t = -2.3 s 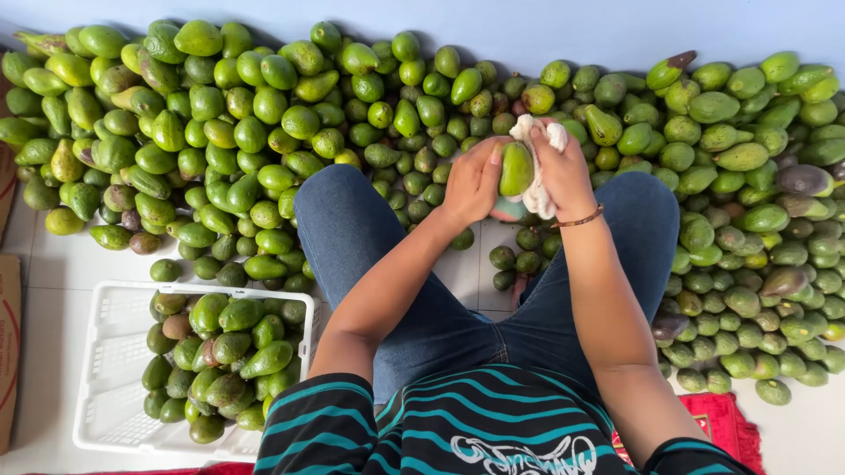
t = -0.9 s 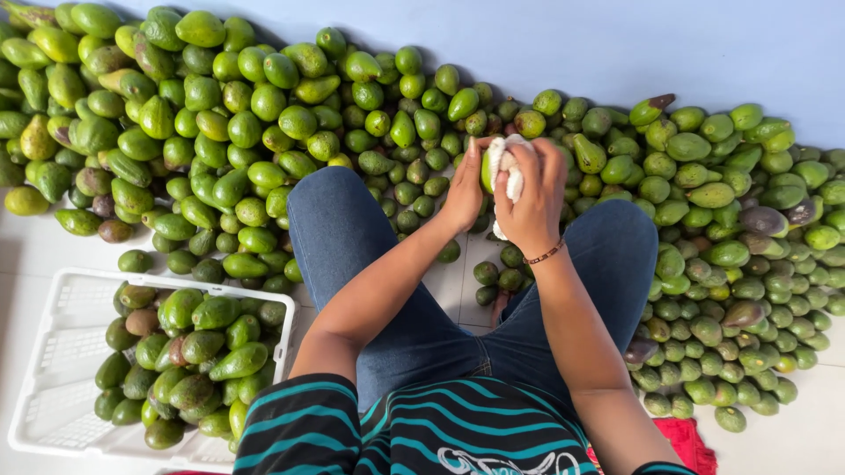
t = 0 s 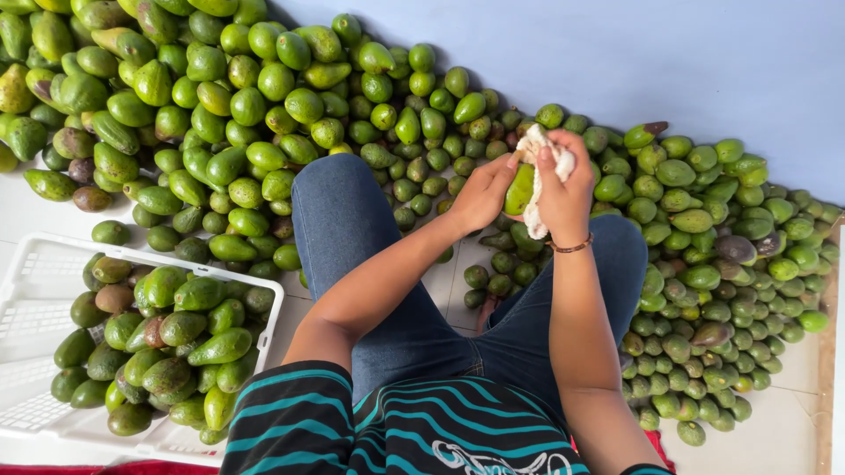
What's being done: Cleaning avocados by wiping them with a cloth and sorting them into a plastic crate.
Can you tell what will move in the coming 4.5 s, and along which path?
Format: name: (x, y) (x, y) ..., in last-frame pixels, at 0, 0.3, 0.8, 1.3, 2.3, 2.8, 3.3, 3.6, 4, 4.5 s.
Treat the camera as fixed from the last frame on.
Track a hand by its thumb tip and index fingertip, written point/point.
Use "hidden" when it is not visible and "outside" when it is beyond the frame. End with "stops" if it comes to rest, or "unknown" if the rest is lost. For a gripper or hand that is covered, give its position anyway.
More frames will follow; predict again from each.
green avocado: (520, 189) (516, 167) (518, 190) (512, 185) (500, 177) (494, 161) (515, 189) (502, 175) (515, 190) (502, 179)
white cloth with green and pink tip: (543, 174) (513, 193) (538, 184) (494, 161) (514, 181) (503, 189) (535, 183) (532, 180) (536, 178) (522, 183)
left hand: (513, 160)/(532, 159) (499, 150)/(523, 165) (510, 159)/(522, 159) (496, 144)/(510, 151) (488, 152)/(494, 149) (474, 148)/(488, 152) (508, 162)/(521, 159) (487, 153)/(502, 152) (509, 163)/(519, 160) (491, 150)/(511, 157)
right hand: (546, 148)/(548, 138) (494, 193)/(505, 180) (547, 142)/(540, 153) (493, 178)/(507, 131) (510, 149)/(514, 163) (495, 170)/(498, 163) (537, 152)/(528, 156) (546, 146)/(540, 151) (539, 145)/(532, 152) (529, 154)/(526, 162)

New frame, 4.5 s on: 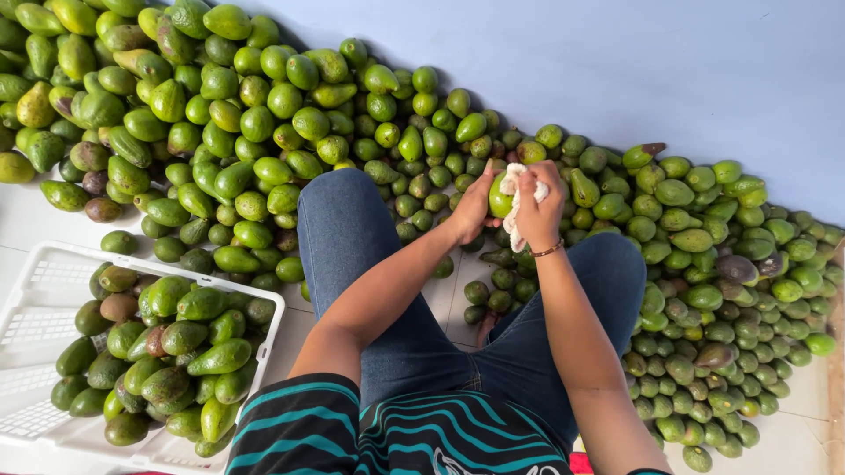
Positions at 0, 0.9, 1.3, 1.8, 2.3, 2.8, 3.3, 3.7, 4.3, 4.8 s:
green avocado: (500, 194) (497, 181) (494, 177) (492, 174) (497, 196) (492, 191) (491, 187) (504, 206) (495, 197) (490, 185)
white cloth with green and pink tip: (519, 198) (529, 169) (502, 181) (495, 196) (516, 191) (501, 196) (505, 200) (524, 189) (512, 197) (502, 200)
right hand: (526, 170)/(523, 178) (543, 168)/(535, 154) (486, 198)/(499, 178) (475, 202)/(485, 184) (518, 169)/(521, 179) (499, 178)/(505, 185) (498, 187)/(504, 191) (526, 170)/(522, 176) (514, 170)/(516, 179) (494, 185)/(502, 187)

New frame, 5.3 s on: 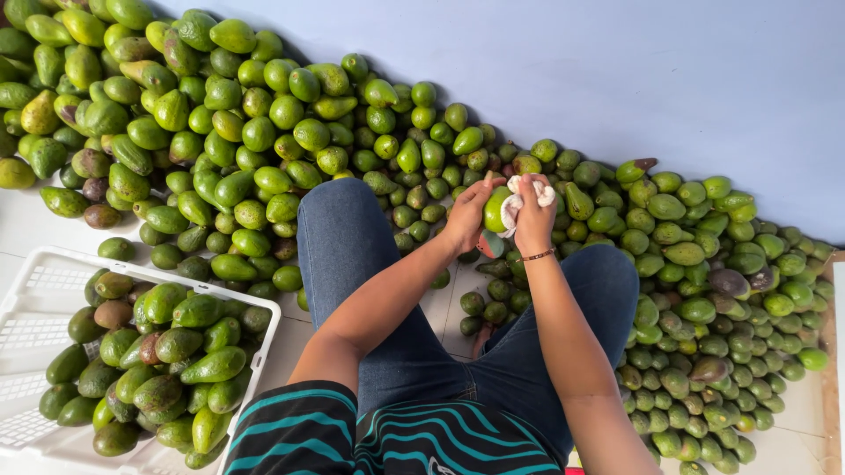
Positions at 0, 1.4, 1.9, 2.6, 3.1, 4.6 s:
green avocado: (498, 210) (504, 221) (484, 198) (499, 214) (492, 197) (493, 199)
white cloth with green and pink tip: (522, 203) (526, 204) (497, 210) (524, 203) (508, 209) (511, 208)
left hand: (491, 176)/(504, 181) (512, 192)/(510, 199) (479, 171)/(491, 177) (509, 190)/(507, 188) (492, 174)/(509, 171) (484, 171)/(506, 174)
right hand: (523, 179)/(518, 186) (520, 183)/(519, 191) (486, 199)/(494, 200) (531, 178)/(530, 187) (506, 187)/(511, 192) (507, 195)/(512, 195)

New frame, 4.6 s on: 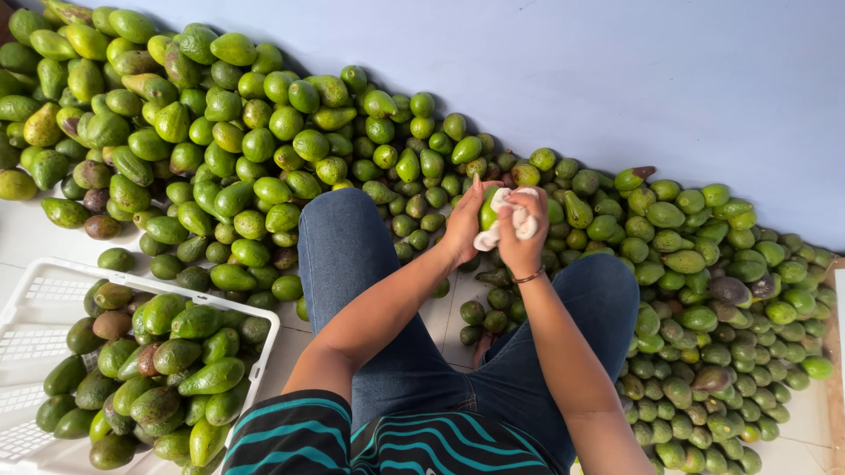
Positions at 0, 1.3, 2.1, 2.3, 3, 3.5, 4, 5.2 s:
green avocado: (490, 208) (496, 214) (489, 211) (500, 215) (488, 215) (504, 232) (489, 205) (501, 209)
white cloth with green and pink tip: (508, 218) (514, 214) (507, 215) (515, 215) (505, 215) (523, 215) (523, 209) (517, 204)
left hand: (481, 181)/(503, 183) (492, 193)/(497, 188) (482, 185)/(494, 190) (498, 194)/(507, 196) (491, 192)/(495, 194) (506, 207)/(511, 206) (473, 188)/(496, 177) (496, 192)/(507, 190)
right hand: (504, 205)/(509, 205) (521, 192)/(520, 195) (496, 202)/(507, 198) (515, 192)/(520, 194) (497, 204)/(507, 197) (526, 186)/(522, 194) (534, 194)/(536, 188) (511, 200)/(524, 182)

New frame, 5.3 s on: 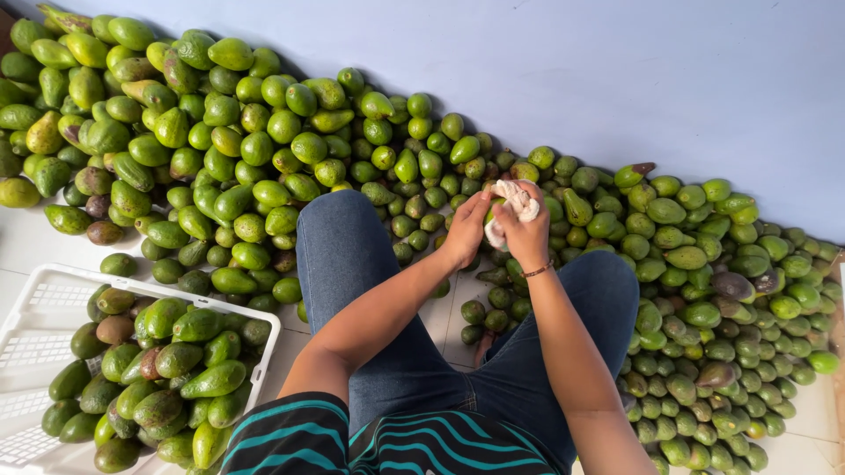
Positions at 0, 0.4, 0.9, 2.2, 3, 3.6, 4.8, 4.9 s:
green avocado: (495, 211) (507, 226) (480, 210) (507, 215) (510, 226) (508, 229) (480, 207) (452, 200)
white cloth with green and pink tip: (511, 207) (533, 201) (493, 215) (539, 199) (538, 211) (532, 206) (540, 212) (546, 212)
left hand: (489, 190)/(503, 193) (512, 205)/(516, 206) (474, 195)/(485, 193) (496, 194)/(500, 189) (530, 259)/(520, 201) (508, 255)/(518, 205) (507, 224)/(483, 169) (481, 212)/(450, 166)
right hand: (488, 204)/(511, 185) (536, 182)/(523, 185) (473, 213)/(492, 191) (538, 188)/(543, 191) (529, 192)/(532, 202) (518, 191)/(531, 196) (571, 183)/(555, 196) (584, 184)/(566, 193)

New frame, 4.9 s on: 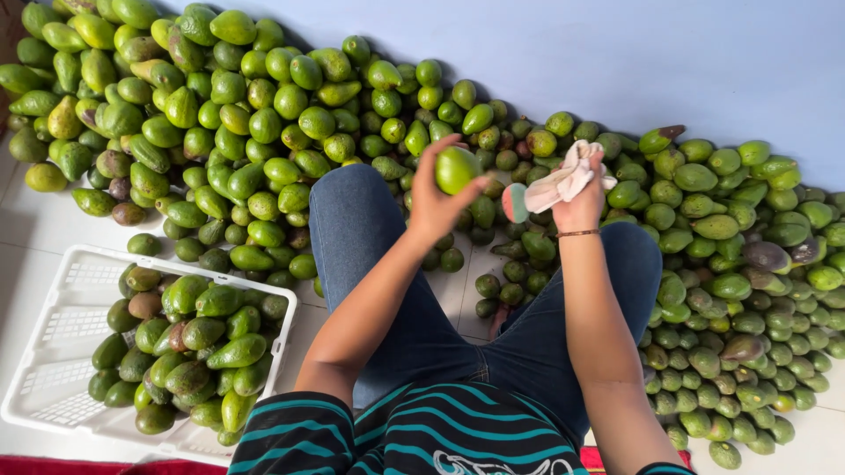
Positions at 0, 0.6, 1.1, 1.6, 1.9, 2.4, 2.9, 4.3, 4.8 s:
green avocado: (456, 170) (183, 296) (135, 337) (141, 321) (141, 315) (150, 310) hidden hidden hidden
white cloth with green and pink tip: (560, 181) (579, 178) (577, 176) (573, 175) (574, 172) (572, 173) (575, 175) (564, 163) (561, 161)
left hand: (486, 182)/(453, 134) (190, 276)/(159, 297) (140, 322)/(110, 338) (162, 306)/(125, 324) (166, 303)/(131, 323) (172, 306)/(127, 310) (196, 229)/(180, 192) (392, 174)/(399, 151) (392, 167)/(406, 140)
right hand: (601, 149)/(581, 160) (622, 149)/(598, 159) (616, 153)/(599, 148) (609, 151)/(594, 146) (610, 149)/(594, 144) (607, 148)/(593, 145) (610, 151)/(595, 142) (589, 138)/(576, 134) (583, 135)/(575, 134)

